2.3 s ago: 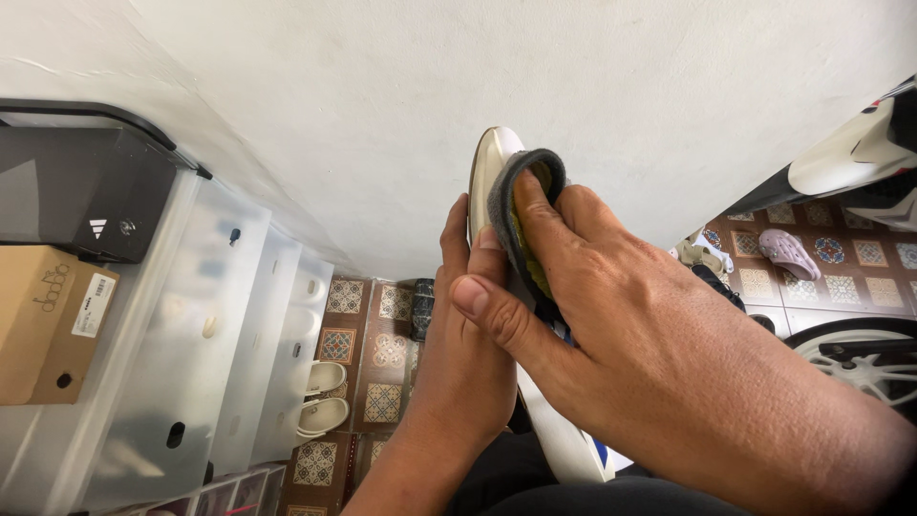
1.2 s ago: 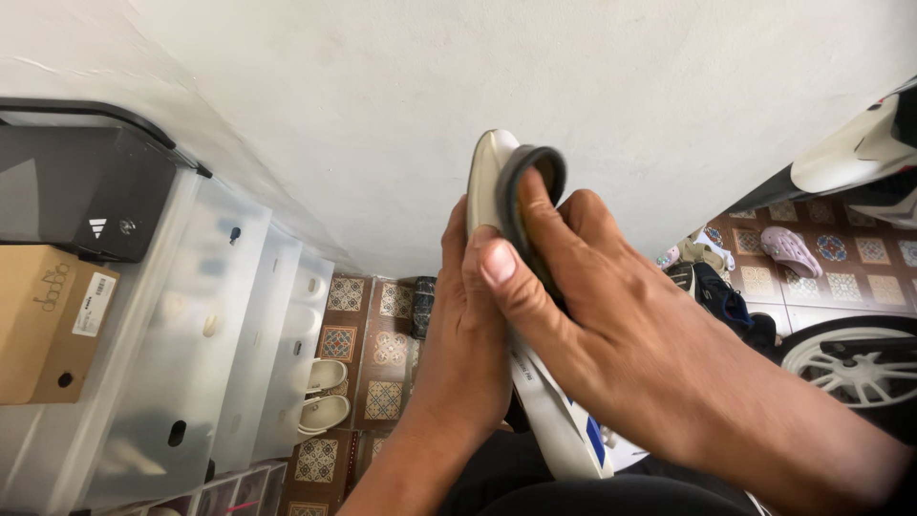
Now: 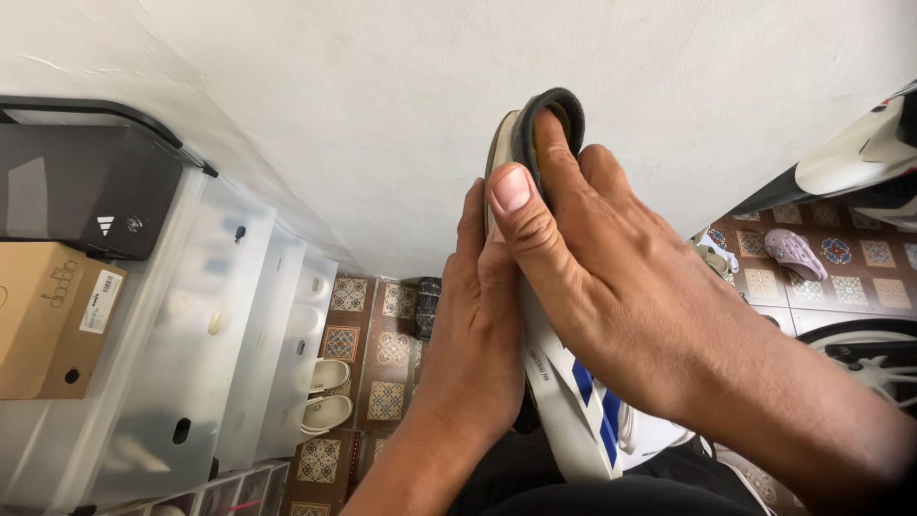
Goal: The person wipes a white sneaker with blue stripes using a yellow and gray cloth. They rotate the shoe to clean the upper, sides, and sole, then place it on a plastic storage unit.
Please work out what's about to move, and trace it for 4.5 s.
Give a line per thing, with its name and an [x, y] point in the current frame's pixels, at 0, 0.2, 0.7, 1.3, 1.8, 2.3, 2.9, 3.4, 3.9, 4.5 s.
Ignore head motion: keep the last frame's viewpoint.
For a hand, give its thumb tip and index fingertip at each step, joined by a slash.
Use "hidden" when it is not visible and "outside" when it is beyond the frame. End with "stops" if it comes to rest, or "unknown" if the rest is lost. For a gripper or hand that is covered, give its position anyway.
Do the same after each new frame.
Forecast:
white sneaker with blue stripes: [545, 337] [534, 394] [537, 364] [542, 336] [534, 350] [532, 394] [535, 360] [541, 370] [546, 414] [535, 367]
yellow and gray cloth: [539, 140] [510, 194] [523, 179] [533, 160] [526, 182] [509, 203] [525, 166] [519, 164] [524, 213] [516, 195]
left hand: [485, 225]/[488, 176] [482, 238]/[518, 179] [475, 236]/[494, 174] [481, 229]/[481, 181] [469, 239]/[474, 193] [475, 245]/[499, 186] [471, 227]/[485, 185] [481, 227]/[494, 181] [520, 250]/[529, 192] [488, 230]/[483, 193]
right hand: [515, 191]/[567, 128] [492, 260]/[559, 166] [485, 251]/[549, 143] [506, 206]/[553, 144] [497, 241]/[555, 164] [470, 248]/[528, 154] [502, 226]/[560, 153] [484, 211]/[553, 129] [504, 294]/[567, 183] [494, 244]/[541, 171]

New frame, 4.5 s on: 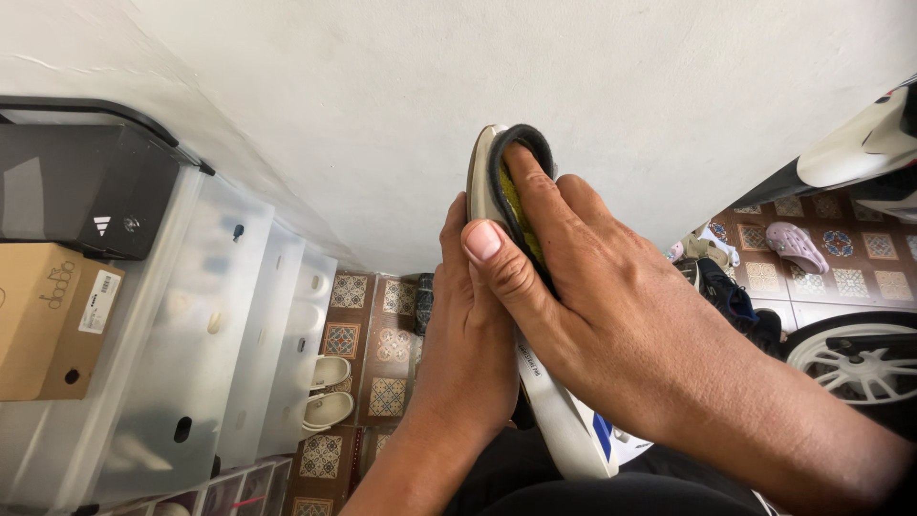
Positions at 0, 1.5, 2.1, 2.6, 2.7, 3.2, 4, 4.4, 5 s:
white sneaker with blue stripes: [533, 365] [544, 333] [524, 339] [541, 302] [549, 300] [550, 302] [552, 300] stops
yellow and gray cloth: [513, 193] [532, 147] [536, 195] [542, 142] hidden hidden hidden hidden [577, 182]
left hand: [485, 229]/[480, 192] [487, 228]/[473, 199] [465, 227]/[466, 188] [484, 222]/[468, 188] [494, 220]/[472, 184] [501, 220]/[467, 185] [502, 220]/[475, 184] [512, 227]/[477, 187] [511, 222]/[481, 181]
right hand: [491, 242]/[538, 170] [502, 188]/[557, 133] [505, 244]/[529, 198] [540, 161]/[539, 245] [574, 142]/[567, 256] [540, 137]/[556, 270] [562, 201]/[600, 299] [571, 190]/[615, 293] [530, 179]/[561, 294]

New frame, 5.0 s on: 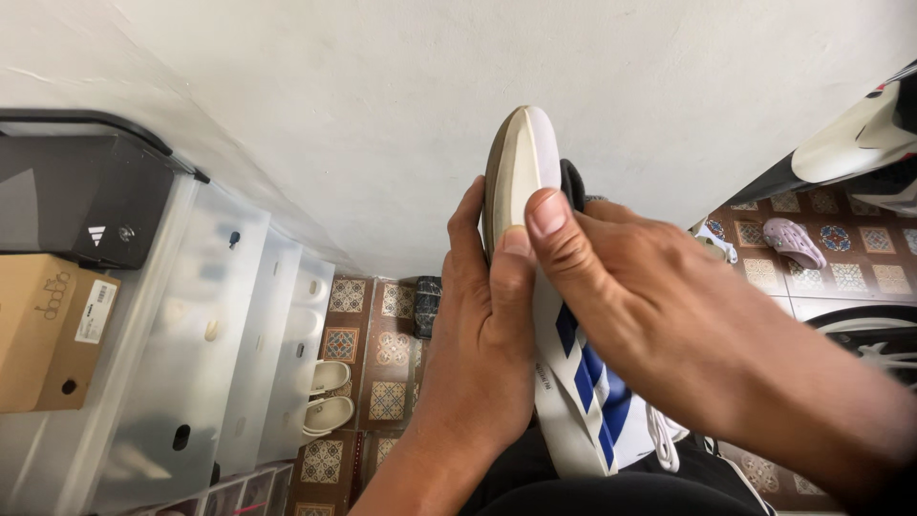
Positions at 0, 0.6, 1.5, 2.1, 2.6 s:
white sneaker with blue stripes: [556, 308] [554, 302] [545, 305] [528, 320] [532, 307]
yellow and gray cloth: [572, 186] [567, 184] [561, 181] [548, 219] [583, 232]
left hand: [506, 228]/[477, 186] [502, 227]/[466, 187] [479, 232]/[477, 188] [434, 231]/[494, 222] [454, 253]/[490, 241]
right hand: [524, 185]/[559, 298] [556, 193]/[602, 299] [541, 193]/[538, 202] [525, 256]/[553, 239] [543, 230]/[536, 268]

